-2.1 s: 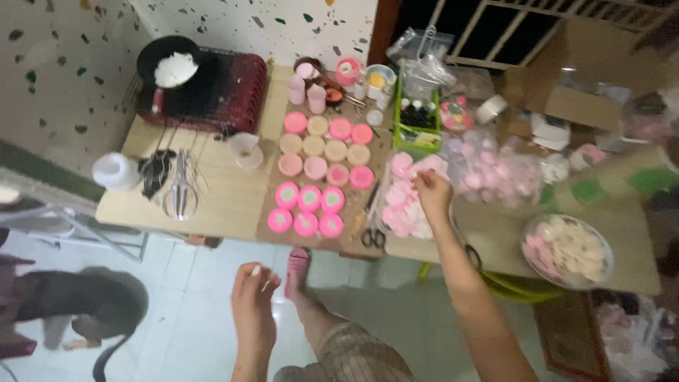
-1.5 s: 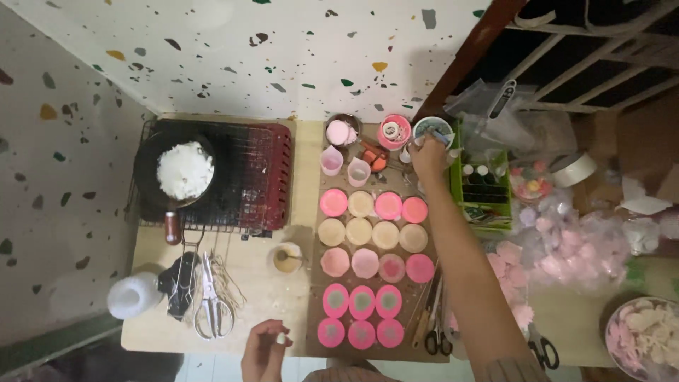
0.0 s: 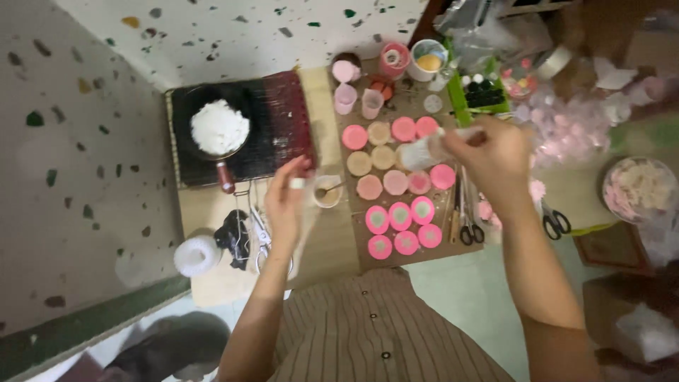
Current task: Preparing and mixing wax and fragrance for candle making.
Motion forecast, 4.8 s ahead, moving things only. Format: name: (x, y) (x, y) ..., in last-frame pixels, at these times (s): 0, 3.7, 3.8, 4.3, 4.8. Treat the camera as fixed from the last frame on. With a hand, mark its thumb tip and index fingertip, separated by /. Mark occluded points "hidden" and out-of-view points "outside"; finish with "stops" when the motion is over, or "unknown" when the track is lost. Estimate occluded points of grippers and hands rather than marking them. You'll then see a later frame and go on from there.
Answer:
clear fragrance bottle with white label: (426, 152) hidden outside outside outside
translucent nozzle bottle cap: (467, 135) hidden hidden outside outside
left hand: (309, 184)/(301, 159) outside outside outside outside

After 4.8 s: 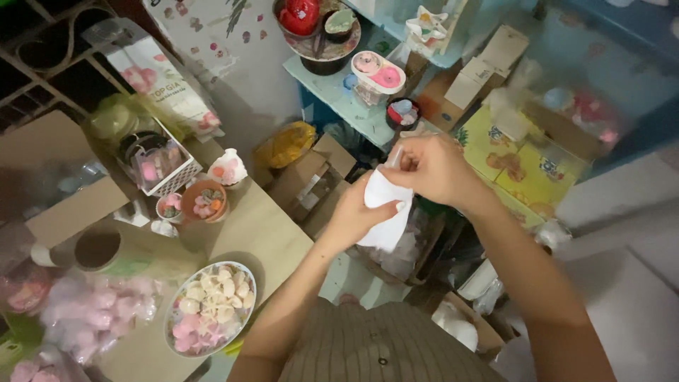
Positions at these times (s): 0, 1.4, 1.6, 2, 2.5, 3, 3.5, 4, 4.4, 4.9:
clear fragrance bottle with white label: (388, 202) (392, 200) (393, 211) (386, 202) (393, 233) (397, 201) (400, 237) (413, 203) (416, 242) (402, 256)
white paper tissue: (386, 210) (390, 208) (382, 236) (381, 215) (382, 259) (391, 208) (389, 257) (410, 206) (411, 255) (388, 228)
translucent nozzle bottle cap: (397, 160) (410, 169) (426, 161) (419, 166) (417, 190) (437, 170) (431, 197) (441, 172) (439, 191) (447, 207)
left hand: (398, 209)/(392, 175) (409, 212)/(395, 184) (390, 239)/(403, 207) (397, 232)/(393, 204) (388, 262)/(412, 235) (404, 220)/(384, 199) (392, 261)/(416, 242) (428, 231)/(420, 200) (427, 238)/(438, 213) (420, 212)/(443, 232)
right hand: (385, 174)/(395, 173) (401, 186)/(407, 178) (413, 179)/(416, 167) (417, 194)/(411, 173) (409, 208)/(406, 195) (409, 173)/(427, 179) (407, 207)/(430, 213) (418, 188)/(437, 194) (418, 206)/(447, 218) (428, 222)/(444, 227)

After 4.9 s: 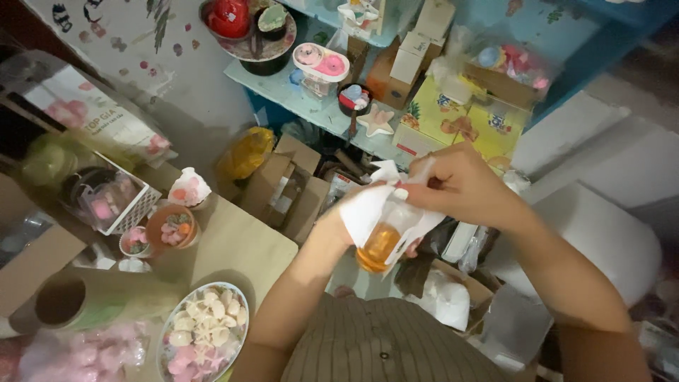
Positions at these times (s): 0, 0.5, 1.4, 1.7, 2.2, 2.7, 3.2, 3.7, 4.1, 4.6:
clear fragrance bottle with white label: (387, 233) (388, 231) (388, 224) (385, 240) (388, 221) (386, 231) (375, 187) (386, 179) (376, 184) (370, 182)
white paper tissue: (368, 210) (377, 201) (373, 197) (372, 217) (379, 194) (392, 210) (368, 180) (360, 158) (369, 228) (384, 213)
translucent nozzle bottle cap: (419, 176) (412, 176) (410, 172) (407, 182) (414, 174) (423, 150) (377, 131) (392, 136) (380, 156) (375, 165)
left hand: (395, 188)/(420, 202) (387, 189)/(412, 207) (383, 188)/(402, 196) (395, 193)/(406, 208) (391, 223)/(385, 190) (380, 182)/(405, 201) (346, 180)/(373, 186) (348, 174)/(348, 168) (388, 199)/(373, 158) (385, 192)/(368, 164)
right hand: (404, 194)/(420, 196) (407, 202)/(430, 196) (400, 196)/(411, 190) (399, 204)/(412, 199) (395, 189)/(415, 190) (409, 172)/(419, 168) (392, 204)/(393, 163) (375, 200)/(383, 168) (368, 211)/(380, 173) (370, 208)/(371, 193)

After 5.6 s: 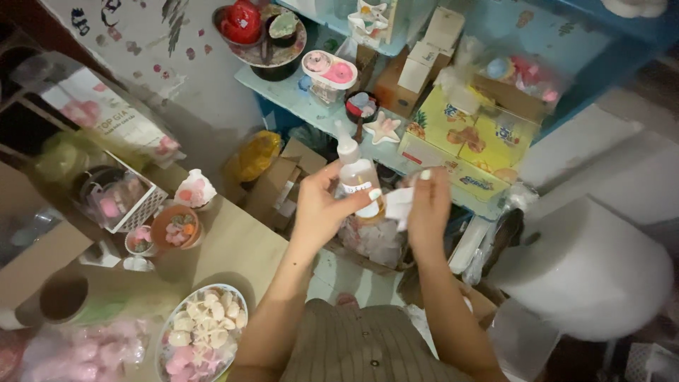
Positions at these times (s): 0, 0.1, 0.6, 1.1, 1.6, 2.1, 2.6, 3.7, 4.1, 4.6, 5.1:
clear fragrance bottle with white label: (361, 187) (364, 180) (364, 176) (380, 192) (387, 210) (395, 223) (425, 220) (417, 180) (375, 155) (387, 173) (355, 220)
white paper tissue: (400, 206) (378, 220) (421, 194) (408, 156) (412, 197) (421, 215) (476, 197) (404, 206) (398, 213) (401, 205) hidden
translucent nozzle bottle cap: (346, 143) (353, 149) (372, 142) hidden hidden hidden hidden (447, 146) (375, 110) (378, 123) (371, 179)
left hand: (371, 195)/(366, 174) (380, 191)/(373, 170) (379, 187)/(365, 158) (395, 205)/(378, 186) (406, 228)/(396, 203) (417, 243)/(407, 223) (411, 248)/(425, 223) (410, 209)/(405, 170) (386, 176)/(387, 155) (391, 187)/(398, 166) (373, 225)/(345, 207)
right hand: (426, 176)/(414, 181) (407, 181)/(392, 178) (435, 180)/(437, 161) (416, 179)/(425, 155) (416, 209)/(414, 192) (413, 229)/(415, 212) (459, 203)/(454, 183) (409, 210)/(414, 205) (406, 226)/(402, 209) (395, 221)/(407, 211) (367, 196)/(391, 189)

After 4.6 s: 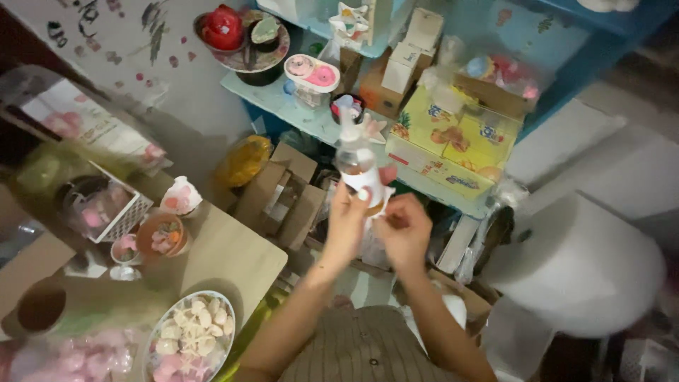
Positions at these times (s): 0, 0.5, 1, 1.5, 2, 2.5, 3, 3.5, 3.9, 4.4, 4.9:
clear fragrance bottle with white label: (360, 177) (331, 225) (250, 366) outside outside outside outside outside outside outside outside
translucent nozzle bottle cap: (349, 127) (340, 185) outside outside outside hidden hidden hidden hidden hidden hidden
left hand: (363, 191)/(372, 170) (349, 230)/(320, 212) (277, 377)/(244, 361) outside outside outside outside outside outside outside outside
right hand: (373, 224)/(384, 214) (336, 202)/(361, 193) outside outside outside outside outside outside outside outside outside

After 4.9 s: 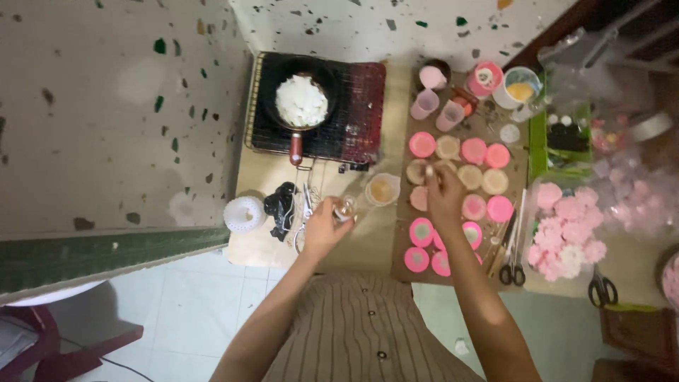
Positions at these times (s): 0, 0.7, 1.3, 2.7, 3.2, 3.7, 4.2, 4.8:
clear fragrance bottle with white label: (343, 210) (309, 235) (311, 231) (316, 231) (317, 231) (338, 222) (362, 205) (366, 202)
small metal spoon: (428, 170) (313, 96) (301, 98) (317, 112) (317, 92) (352, 133) (415, 198) (414, 200)
left hand: (352, 220)/(338, 202) (319, 244)/(302, 227) (321, 241)/(305, 224) (325, 238)/(308, 220) (326, 241)/(309, 222) (345, 235)/(331, 215) (362, 216)/(354, 197) (359, 215)/(354, 201)
right hand: (424, 172)/(422, 168) (327, 101)/(320, 94) (322, 106)/(316, 98) (330, 115)/(328, 112) (329, 108)/(325, 98) (367, 154)/(359, 147) (455, 205)/(446, 203) (453, 208)/(443, 207)

